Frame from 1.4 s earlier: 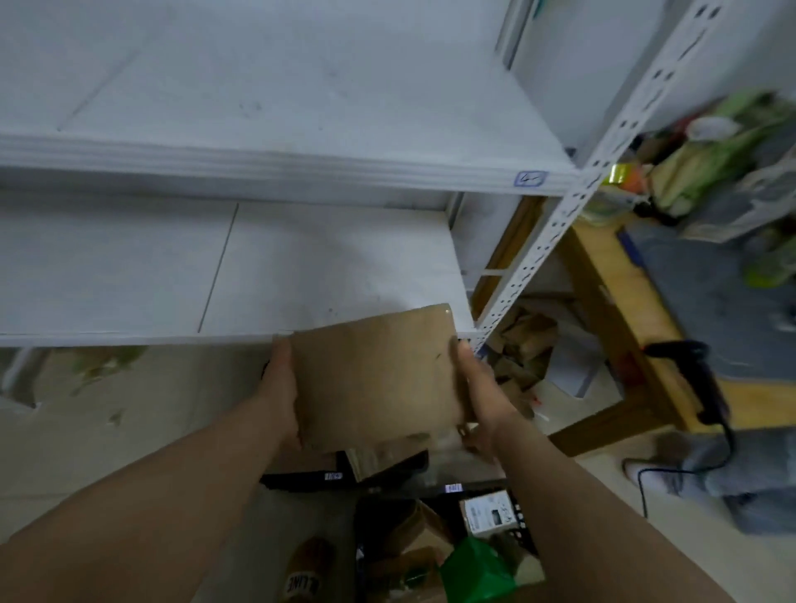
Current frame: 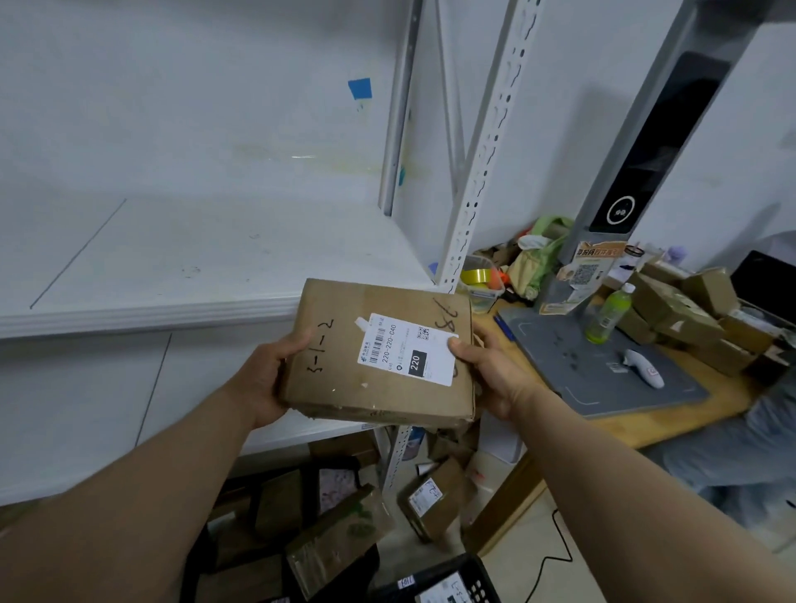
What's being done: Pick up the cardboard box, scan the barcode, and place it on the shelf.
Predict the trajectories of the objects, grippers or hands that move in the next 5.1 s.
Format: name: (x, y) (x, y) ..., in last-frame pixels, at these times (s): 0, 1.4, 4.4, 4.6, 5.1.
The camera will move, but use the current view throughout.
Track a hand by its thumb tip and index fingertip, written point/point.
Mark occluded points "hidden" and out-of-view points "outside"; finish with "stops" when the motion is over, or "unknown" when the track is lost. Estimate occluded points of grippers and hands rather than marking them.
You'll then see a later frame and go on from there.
wide cardboard box marked 3-1-2: (379, 352) (519, 391) (548, 429) stops
black corded barcode scanner: (556, 412) (556, 412) (587, 404) (603, 405) (565, 412)
left hand: (317, 337)/(333, 339) (545, 410)/(493, 394) (558, 431)/(518, 425) (553, 438)/(517, 428) (546, 448)/(533, 441)
right hand: (442, 343)/(463, 327) (571, 410)/(565, 420) (588, 420)/(588, 417) (599, 416)/(598, 413) (571, 425)/(567, 408)

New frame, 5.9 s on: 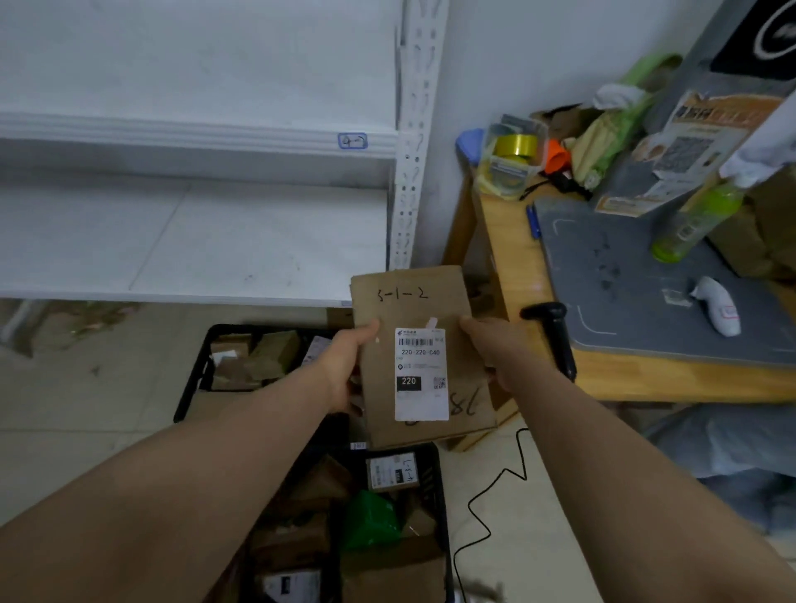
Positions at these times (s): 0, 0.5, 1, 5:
wide cardboard box marked 3-1-2: (420, 357) (49, 354) outside outside
left hand: (392, 319)/(390, 351) outside/(11, 307) outside outside
right hand: (463, 318)/(464, 332) (70, 280)/(157, 296) outside outside

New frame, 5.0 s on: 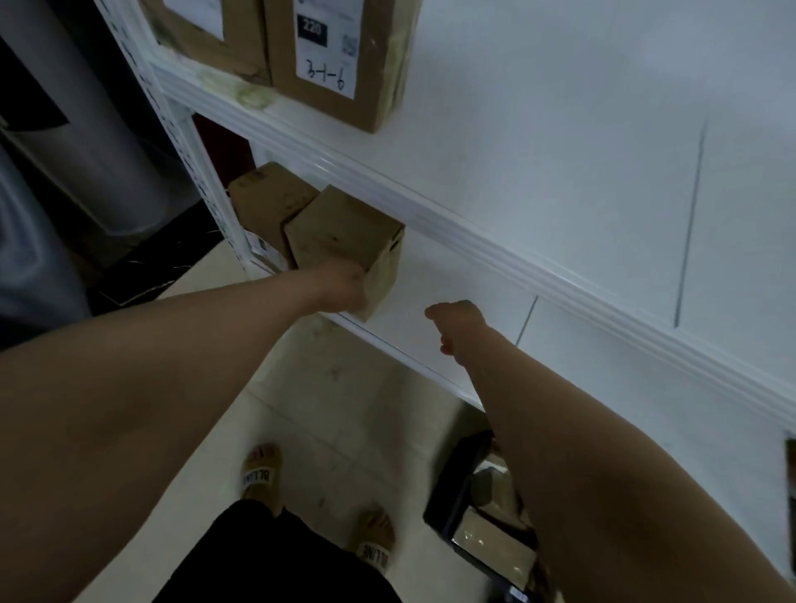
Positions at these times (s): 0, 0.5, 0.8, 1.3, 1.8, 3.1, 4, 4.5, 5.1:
wide cardboard box marked 3-1-2: (348, 245) (357, 259) stops
left hand: (366, 300)/(359, 283) (525, 477)/(500, 444) outside outside outside outside outside unknown
right hand: (430, 315)/(434, 327) (581, 514)/(591, 520) outside outside outside outside unknown

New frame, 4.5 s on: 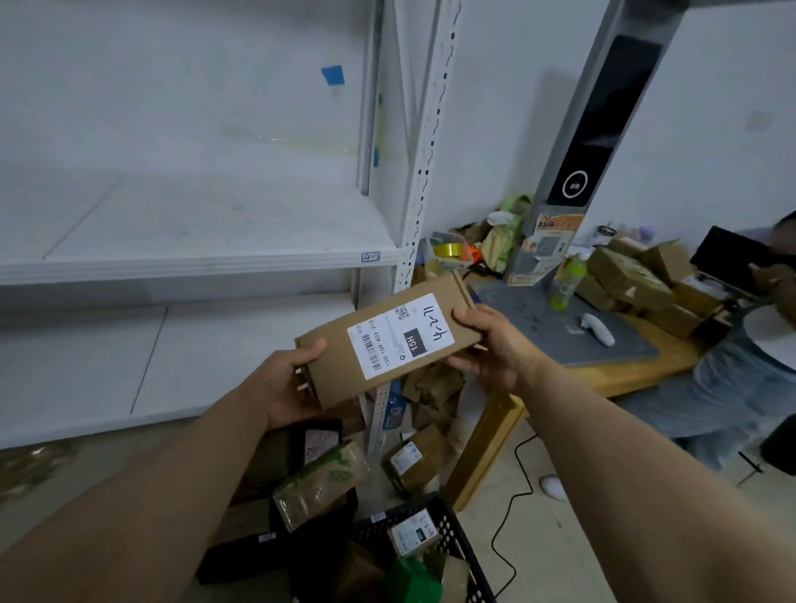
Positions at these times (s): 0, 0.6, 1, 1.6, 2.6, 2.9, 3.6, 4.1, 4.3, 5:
tall cardboard box marked 4-2-11: (388, 339) (430, 315) (452, 348) (448, 374) (429, 359) (429, 360) (450, 366) (443, 357) (426, 352) (7, 375)
black corded barcode scanner: (522, 364) (522, 364) (510, 354) (503, 378) (499, 359) (499, 356) (513, 360) stops
left hand: (330, 344)/(333, 349) (438, 321)/(432, 319) (471, 354)/(439, 349) (465, 381)/(430, 376) (450, 363)/(413, 357) (451, 365)/(416, 360) (466, 371)/(425, 365) (454, 363)/(434, 354) (442, 356)/(414, 350) outside
right hand: (448, 309)/(458, 308) (481, 336)/(469, 337) (508, 355)/(512, 357) (516, 374)/(515, 369) (497, 357)/(494, 358) (495, 357)/(490, 354) (516, 367)/(520, 358) (466, 341)/(466, 335) (434, 336)/(431, 336) (15, 360)/(56, 322)

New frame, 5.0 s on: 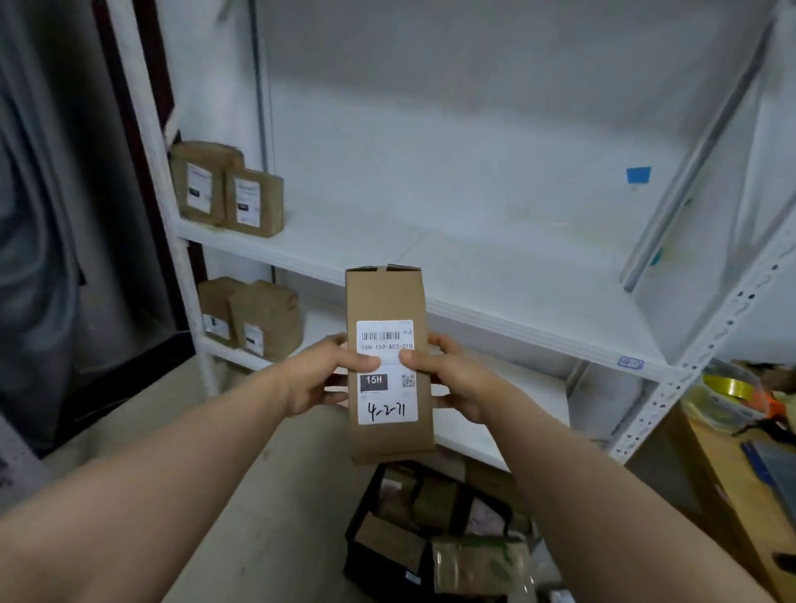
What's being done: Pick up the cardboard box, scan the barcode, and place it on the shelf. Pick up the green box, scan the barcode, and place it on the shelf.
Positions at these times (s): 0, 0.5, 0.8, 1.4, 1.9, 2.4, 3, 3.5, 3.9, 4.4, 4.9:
tall cardboard box marked 4-2-11: (389, 363) (242, 213) (248, 185) (288, 192) (288, 194) (286, 193) (286, 193) hidden hidden hidden hidden
left hand: (383, 370)/(372, 347) (230, 239)/(220, 198) (232, 201)/(225, 168) (254, 188)/(269, 178) (259, 170)/(268, 148) (252, 168)/(259, 147) (338, 282)/(343, 268) (372, 386)/(380, 380) (465, 477)/(466, 469) outside outside
right hand: (399, 357)/(413, 337) (252, 203)/(280, 200) (257, 185)/(288, 165) (291, 202)/(312, 186) (289, 209)/(310, 196) (291, 212)/(321, 201) (362, 284)/(373, 286) (393, 423)/(404, 431) (483, 525)/(491, 530) outside outside

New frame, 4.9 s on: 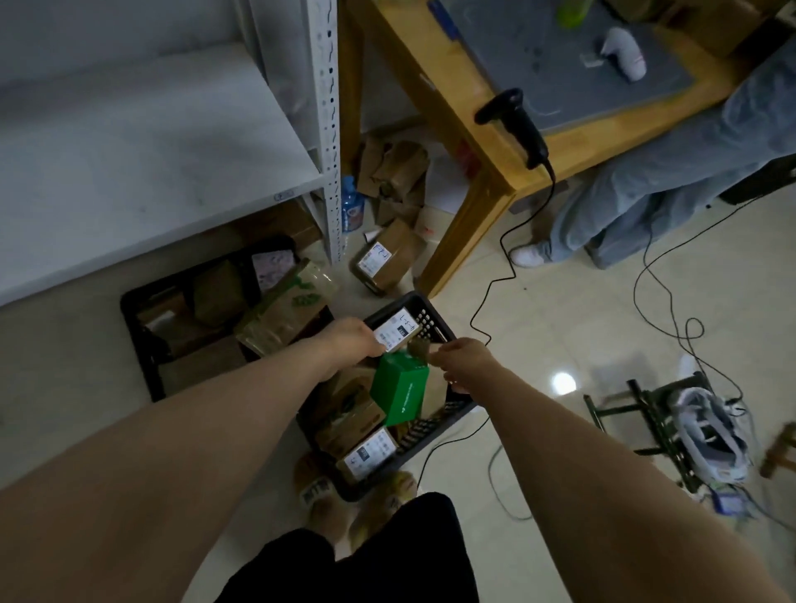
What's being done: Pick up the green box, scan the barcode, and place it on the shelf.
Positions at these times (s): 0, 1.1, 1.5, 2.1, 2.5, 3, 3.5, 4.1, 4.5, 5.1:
green box with white label: (399, 387) (413, 371) (440, 295) outside outside (362, 116) (404, 152) (425, 173) (397, 183) (358, 163)
black corded barcode scanner: (516, 123) (516, 123) (516, 123) (516, 123) (516, 123) (516, 123) (516, 123) (512, 114) (497, 140) (505, 138)
left hand: (383, 346)/(376, 339) (414, 384)/(389, 344) (430, 318)/(416, 260) outside outside (341, 34)/outside (406, 164)/(398, 127) (456, 171)/(395, 161) (429, 179)/(376, 175) (399, 164)/(334, 164)
right hand: (426, 358)/(435, 356) (425, 349)/(429, 362) (466, 259)/(452, 290) outside/(525, 3) outside (371, 15)/outside (440, 94)/(432, 89) (514, 129)/(526, 110) (507, 156)/(498, 144) (502, 147)/(484, 147)

